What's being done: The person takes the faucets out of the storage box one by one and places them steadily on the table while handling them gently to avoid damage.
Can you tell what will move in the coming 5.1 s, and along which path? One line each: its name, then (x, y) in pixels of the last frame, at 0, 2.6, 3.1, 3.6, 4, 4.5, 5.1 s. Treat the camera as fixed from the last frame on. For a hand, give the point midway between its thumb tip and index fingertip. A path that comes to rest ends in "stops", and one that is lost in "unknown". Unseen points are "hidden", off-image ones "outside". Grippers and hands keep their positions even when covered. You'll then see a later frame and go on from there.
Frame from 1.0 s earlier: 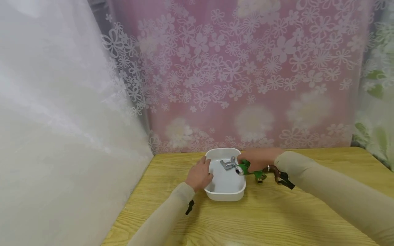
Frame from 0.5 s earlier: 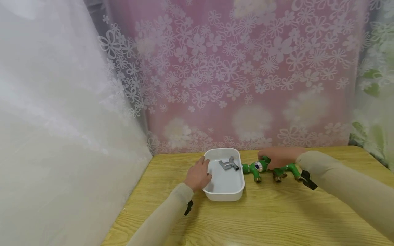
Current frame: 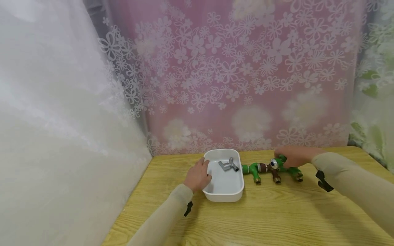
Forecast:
green faucet: (279, 163) hidden (310, 165) stops

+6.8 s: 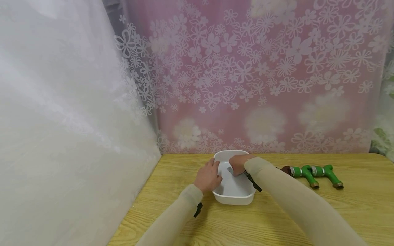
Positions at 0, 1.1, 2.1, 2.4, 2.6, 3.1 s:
silver metal faucet: (233, 170) (234, 163) (266, 163) (279, 163) (287, 163) (308, 165)
right hand: (240, 173) (239, 167) (272, 167) (285, 168) (293, 167) (314, 170)

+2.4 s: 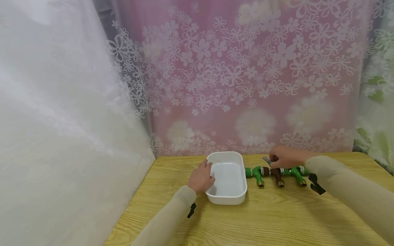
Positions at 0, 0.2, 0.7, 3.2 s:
silver metal faucet: (268, 161) (276, 160) (295, 161) hidden
right hand: (274, 165) (281, 164) (300, 166) unknown

